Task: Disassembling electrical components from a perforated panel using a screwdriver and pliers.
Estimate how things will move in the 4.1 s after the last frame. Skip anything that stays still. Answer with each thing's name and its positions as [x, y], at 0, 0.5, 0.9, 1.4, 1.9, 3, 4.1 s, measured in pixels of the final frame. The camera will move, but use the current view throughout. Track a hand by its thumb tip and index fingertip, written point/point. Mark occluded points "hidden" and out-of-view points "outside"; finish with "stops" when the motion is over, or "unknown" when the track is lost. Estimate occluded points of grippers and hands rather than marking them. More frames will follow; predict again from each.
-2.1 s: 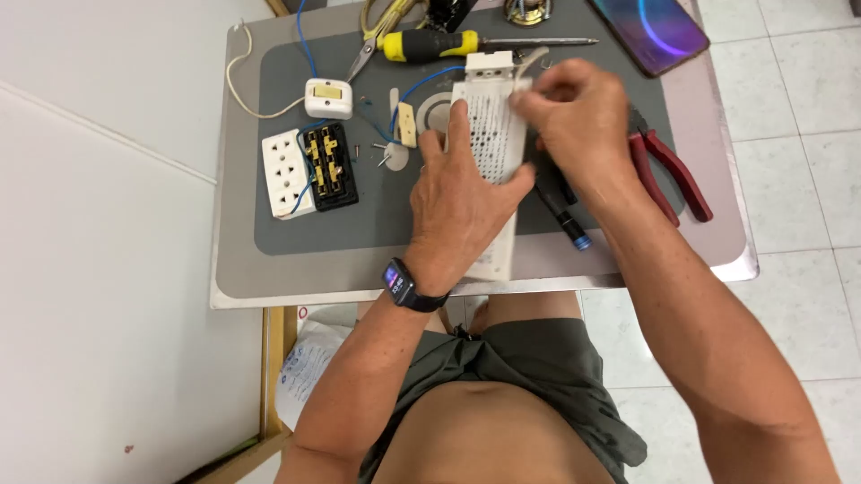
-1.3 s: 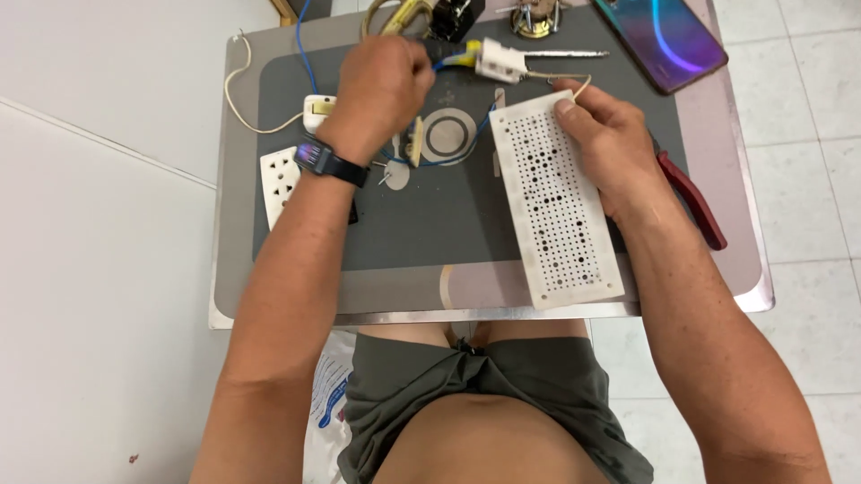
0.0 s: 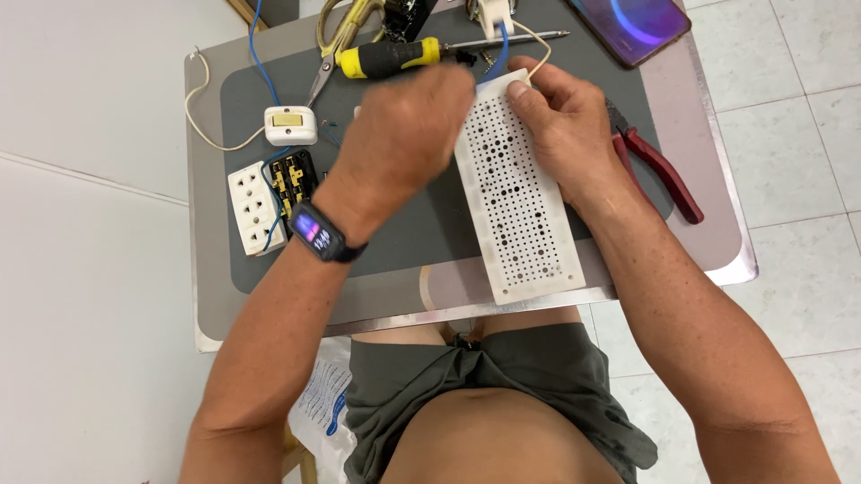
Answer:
white perforated panel: [515, 191] [509, 192] [501, 235] [484, 243] [417, 385] outside [477, 325]
white fuse holder with wires: [494, 15] [479, 51] [462, 4] [376, 78] [381, 169] [416, 397] [459, 272]
left hand: [470, 88]/[453, 109] [455, 74]/[424, 126] [473, 25]/[468, 57] [392, 111]/[364, 39] [392, 210]/[400, 177] [426, 431]/[417, 365] [448, 276]/[448, 252]
right hand: [513, 86]/[507, 65] [501, 89]/[500, 44] [466, 135]/[455, 54] [473, 143]/[465, 64] [480, 252]/[434, 218] [552, 346]/[569, 296] [494, 315]/[494, 247]

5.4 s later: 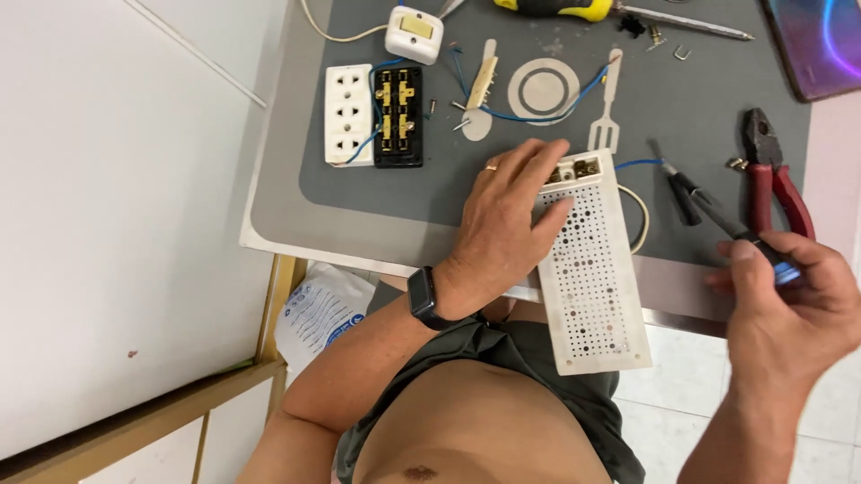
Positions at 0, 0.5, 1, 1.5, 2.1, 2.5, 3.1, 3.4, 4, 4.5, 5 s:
white perforated panel: [592, 263] [609, 271] [609, 271] [609, 271] [609, 271] [609, 271] [592, 257] [594, 260] [594, 260] [593, 259] [588, 269]
precision screwdriver with blue cap: [733, 226] outside [811, 219] [787, 230] [765, 251] [730, 237] [753, 195] [738, 195] [673, 169] [643, 147] [628, 120]
small silver screw: [457, 105] [511, 134] [592, 177] [638, 191] hidden hidden [602, 169] [597, 176] [573, 155] [573, 152] [584, 159]
left hand: [565, 198]/[561, 144] [454, 124]/[477, 118] [590, 181]/[608, 169] [619, 185]/[686, 146] [624, 212]/[728, 195] [634, 198]/[721, 183] [575, 195]/[572, 145] [562, 195]/[565, 160] [559, 197]/[562, 159] [561, 181]/[556, 164] [567, 185]/[571, 158]
right hand: [747, 241]/[765, 244] outside outside outside/[854, 243] [775, 250]/[815, 252] [755, 238]/[773, 237] [786, 191]/[830, 202] [773, 194]/[814, 187] [665, 192]/[710, 164] [617, 150]/[633, 143] [593, 133]/[634, 121]

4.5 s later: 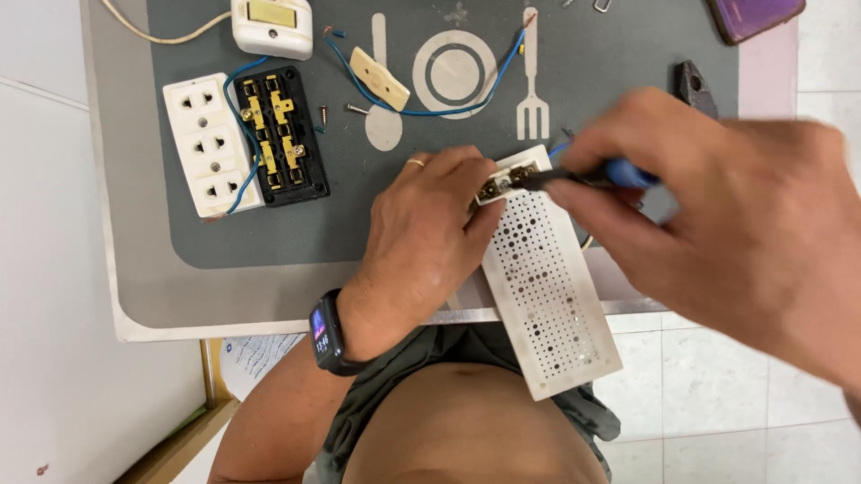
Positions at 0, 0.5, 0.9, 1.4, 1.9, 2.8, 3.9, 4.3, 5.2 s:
white perforated panel: [543, 274] [540, 283] stops
white fuse holder with wires: [506, 181] [496, 188] [499, 192] [491, 197] [498, 192] [498, 194] stops
precision screwdriver with blue cap: [589, 177] [562, 146] [571, 154] [561, 169] [563, 173] [579, 166] [573, 183] [570, 192] [583, 179]
small silver screw: [504, 184] [523, 196] [527, 205] [523, 206] [520, 207] [521, 203] hidden hidden [519, 215]
left hand: [494, 199]/[485, 179] [502, 201]/[501, 169] [504, 199]/[506, 173] [498, 205]/[507, 175] [498, 205]/[505, 181] [496, 208]/[507, 180] [508, 208]/[508, 186] [492, 205]/[509, 172] [496, 211]/[509, 173]
right hand: [557, 177]/[575, 168] [526, 161]/[575, 146] [544, 168]/[571, 153] [506, 181]/[613, 144] [556, 158]/[639, 168] [537, 182]/[600, 134] [533, 212]/[549, 151] [540, 223]/[539, 151] [521, 193]/[568, 157]

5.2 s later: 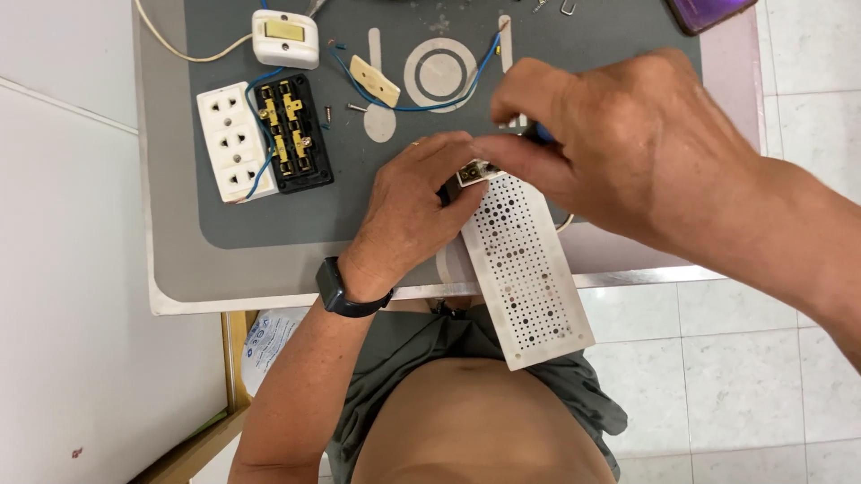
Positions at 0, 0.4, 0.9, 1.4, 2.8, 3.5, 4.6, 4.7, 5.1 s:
white perforated panel: [521, 257] [524, 255] [524, 254] [524, 240] [524, 287] stops
white fuse holder with wires: [475, 172] [476, 170] [484, 168] [505, 177] [514, 209] [516, 207] [503, 205] [503, 205] [496, 206]
precision screwdriver with blue cap: [534, 133] [527, 142] [582, 134] [721, 155] [667, 233] [595, 218] [564, 192] [541, 190] [538, 183]
small silver screw: [484, 168] [483, 166] [486, 167] [612, 129] [541, 207] [516, 199] [506, 202] [505, 202] hidden
left hand: [478, 184]/[486, 148] [479, 182]/[485, 148] [478, 183]/[486, 154] [498, 188]/[504, 154] [510, 226]/[516, 192] [508, 221]/[514, 195] [498, 215]/[509, 195] [498, 216]/[509, 191] [496, 215]/[515, 197]
right hand: [483, 148]/[521, 115] [506, 174]/[477, 75] [550, 114]/[544, 75] [822, 152]/[826, 108] [648, 226]/[677, 158] [575, 197]/[574, 169] [518, 176]/[629, 195] [509, 210]/[582, 164] [490, 175]/[563, 188]

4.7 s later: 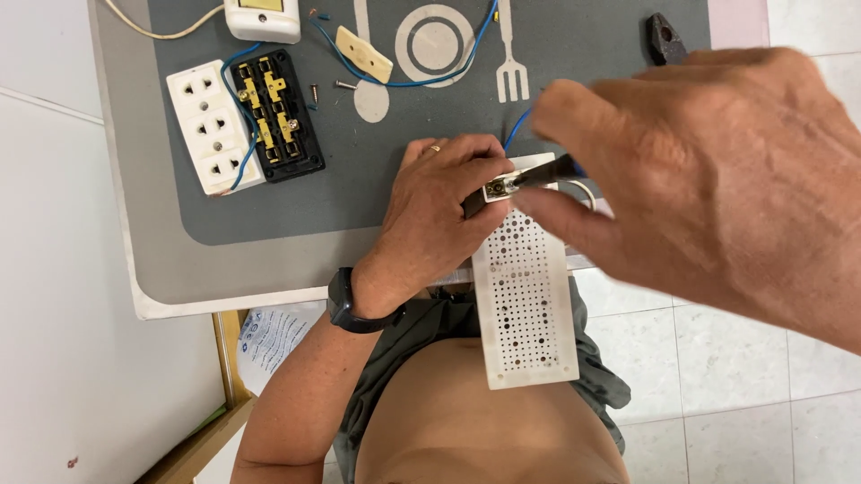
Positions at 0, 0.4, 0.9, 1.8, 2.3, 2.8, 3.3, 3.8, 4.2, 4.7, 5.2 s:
precision screwdriver with blue cap: [549, 171] [548, 165] [535, 179] [542, 173] [547, 166] [546, 171] [549, 159] [552, 164] [560, 155] [557, 154] [543, 175]
left hand: [500, 200]/[510, 173] [498, 198]/[517, 178] [501, 188]/[510, 188] [503, 195]/[516, 178] [502, 198]/[512, 179] [501, 201]/[520, 160] [505, 194]/[515, 163] [506, 190]/[520, 192] [504, 188]/[524, 182] [509, 190]/[513, 195] [511, 189]/[513, 193]
right hand: [515, 194]/[594, 142] [496, 157]/[575, 168] [517, 165]/[470, 124] [508, 178]/[611, 161] [494, 174]/[619, 150] [547, 163]/[610, 152] [549, 159]/[600, 126] [517, 166]/[617, 142] [519, 163]/[629, 138] [531, 172]/[615, 119] [553, 163]/[607, 162]

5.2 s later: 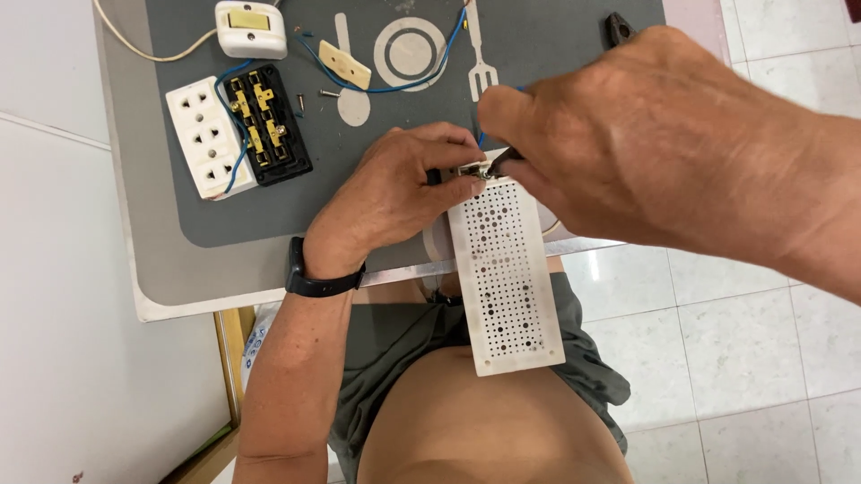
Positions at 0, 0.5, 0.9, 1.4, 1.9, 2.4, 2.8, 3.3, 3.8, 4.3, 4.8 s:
precision screwdriver with blue cap: [507, 157] [514, 148] [511, 152] [515, 147] [519, 143] [509, 163] [512, 157] [514, 156] [509, 169] [520, 157] [513, 161]
left hand: [481, 175]/[486, 181] [478, 175]/[475, 185] [483, 179]/[487, 172] [479, 178]/[477, 191] [480, 177]/[498, 168] [481, 179]/[494, 161] [482, 181]/[497, 169] [483, 182]/[497, 172] [482, 181]/[495, 174] [482, 184]/[498, 163] [484, 187]/[487, 180]
right hand: [515, 145]/[563, 141] [484, 164]/[582, 131] [509, 180]/[535, 104] [564, 117]/[590, 162] [481, 155]/[567, 122] [540, 148]/[570, 141] [508, 160]/[565, 127] [499, 167]/[539, 113] [528, 169]/[560, 147] [508, 169]/[568, 140] [506, 167]/[570, 137]

